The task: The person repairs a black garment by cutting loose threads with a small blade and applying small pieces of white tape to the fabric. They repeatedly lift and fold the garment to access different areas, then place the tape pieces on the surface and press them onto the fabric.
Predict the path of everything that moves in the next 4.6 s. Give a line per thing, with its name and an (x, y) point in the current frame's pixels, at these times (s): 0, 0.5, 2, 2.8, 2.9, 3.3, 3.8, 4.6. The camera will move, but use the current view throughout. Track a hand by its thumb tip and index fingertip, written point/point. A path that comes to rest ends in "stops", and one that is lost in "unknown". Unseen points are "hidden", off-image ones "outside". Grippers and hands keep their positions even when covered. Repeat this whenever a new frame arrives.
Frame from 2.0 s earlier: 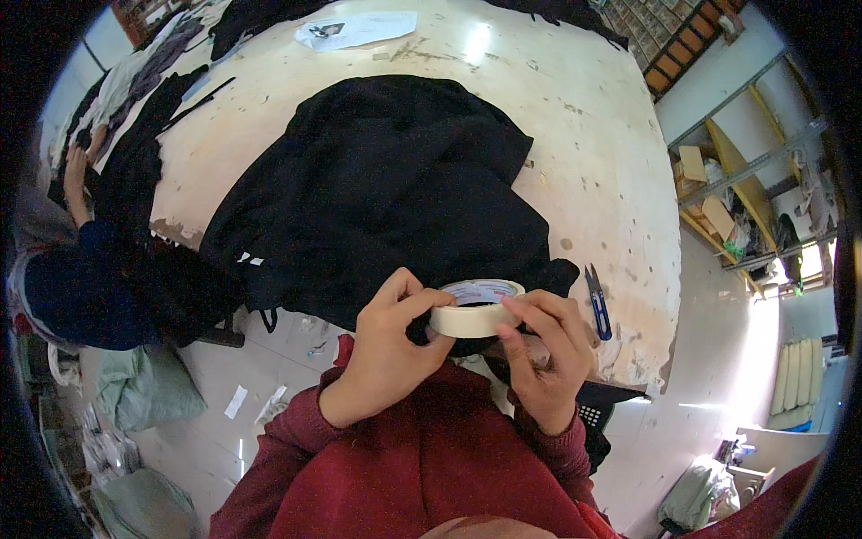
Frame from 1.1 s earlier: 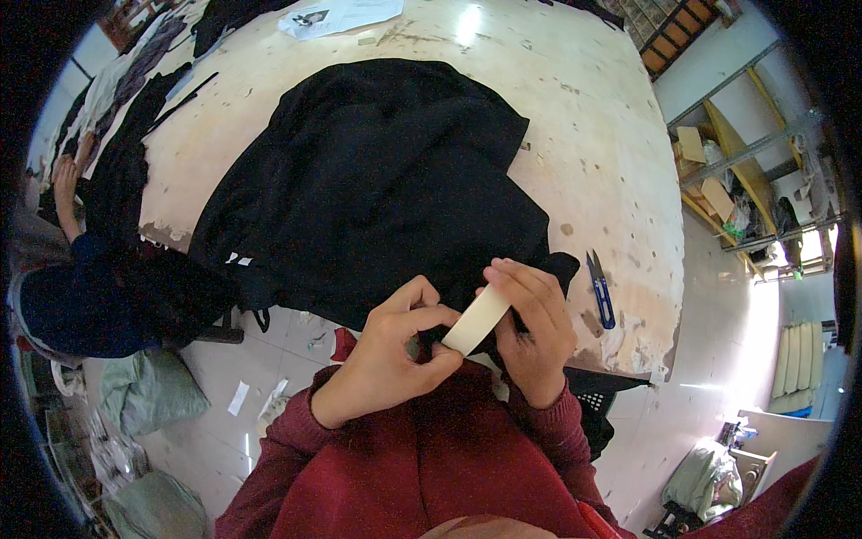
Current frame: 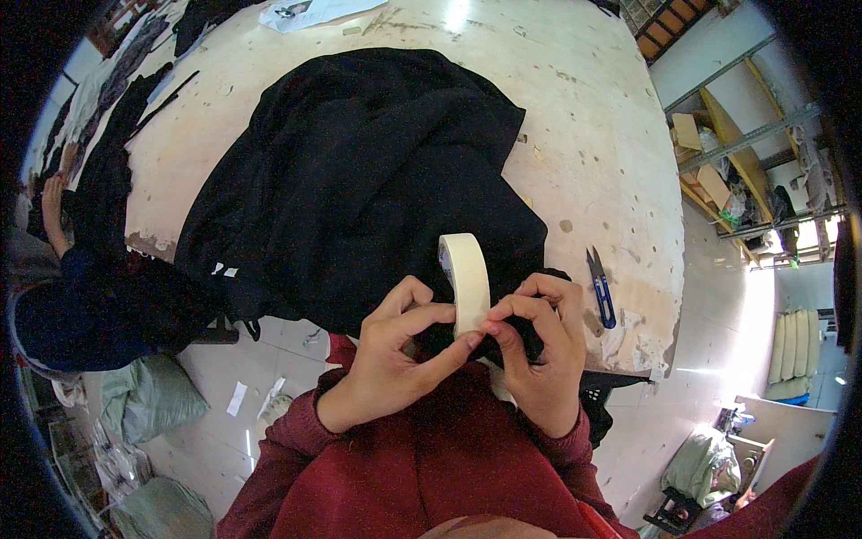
roll of white masking tape: (465, 283) (457, 264) (464, 278) (470, 295) (465, 293) (469, 297) (470, 300) (463, 309)
left hand: (467, 341)/(463, 314) (463, 327)/(456, 299) (469, 335)/(470, 307) (475, 355)/(477, 314) (473, 351)/(475, 308) (470, 353)/(480, 315) (475, 351)/(480, 302) (463, 338)/(468, 307)
right hand: (492, 326)/(498, 308) (483, 315)/(489, 300) (494, 323)/(495, 314) (491, 328)/(502, 322) (495, 332)/(506, 319) (507, 330)/(515, 320) (506, 320)/(511, 314) (483, 336)/(491, 321)

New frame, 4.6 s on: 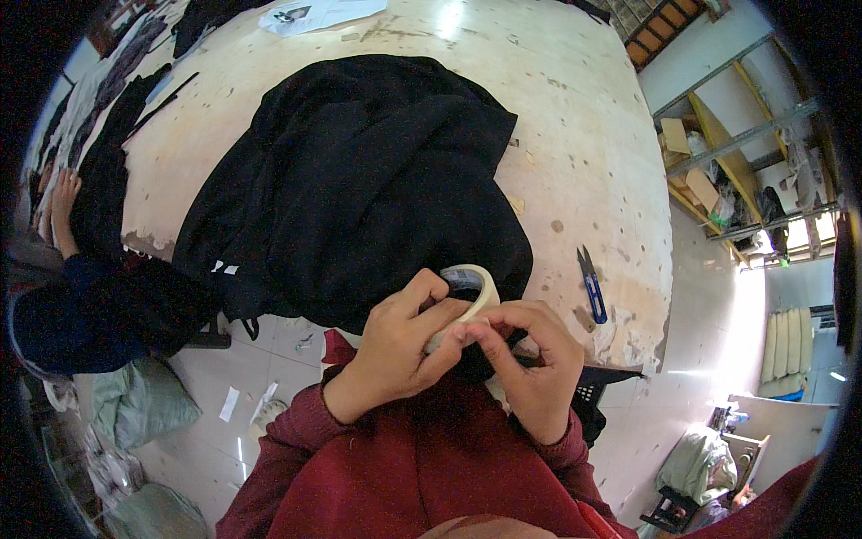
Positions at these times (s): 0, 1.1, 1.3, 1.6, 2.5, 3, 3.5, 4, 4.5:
roll of white masking tape: (462, 302) (564, 208) (525, 187) stops
black garment: (369, 194) (362, 208) (358, 208) (358, 213) stops
small piece of white tape: hidden hidden hidden (541, 339) (554, 394) (476, 345) (436, 351) (446, 366) (449, 364)
left hand: (461, 333)/(465, 303) (354, 280)/(376, 243) (372, 299)/(377, 256) (373, 325)/(368, 279) (404, 364)/(351, 285) (400, 361)/(354, 293) (409, 362)/(370, 296) (393, 358)/(374, 292) (426, 368)/(445, 351)
right hand: (481, 329)/(488, 315) (563, 228)/(605, 174) (505, 296)/(565, 248) (486, 354)/(521, 331) (487, 372)/(521, 402) (473, 356)/(484, 336) (436, 355)/(467, 332) (449, 363)/(433, 325) (440, 374)/(444, 352)

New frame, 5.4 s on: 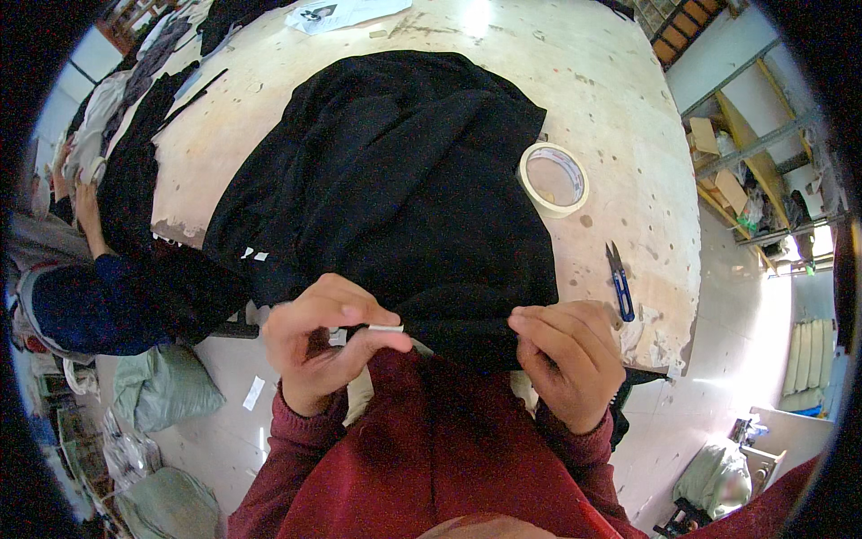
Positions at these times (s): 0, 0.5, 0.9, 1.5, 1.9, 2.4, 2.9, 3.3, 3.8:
black garment: (397, 202) (399, 205) (399, 199) (385, 207) (385, 208) (379, 218) (372, 221) (372, 225) (385, 196)
left hand: (400, 337)/(385, 318) (366, 353)/(367, 344) (341, 268)/(342, 260) (414, 313)/(406, 299) (425, 351)/(409, 327) (410, 409)/(392, 394) (400, 406)/(388, 397) (368, 432)/(360, 431) (189, 398)/(193, 371)
right hand: (523, 337)/(516, 318) (538, 370)/(534, 350) (479, 363)/(466, 335) (451, 352)/(452, 307) (473, 344)/(474, 319) (473, 374)/(472, 366) (477, 371)/(493, 390) (492, 350)/(491, 320) (557, 249)/(568, 203)

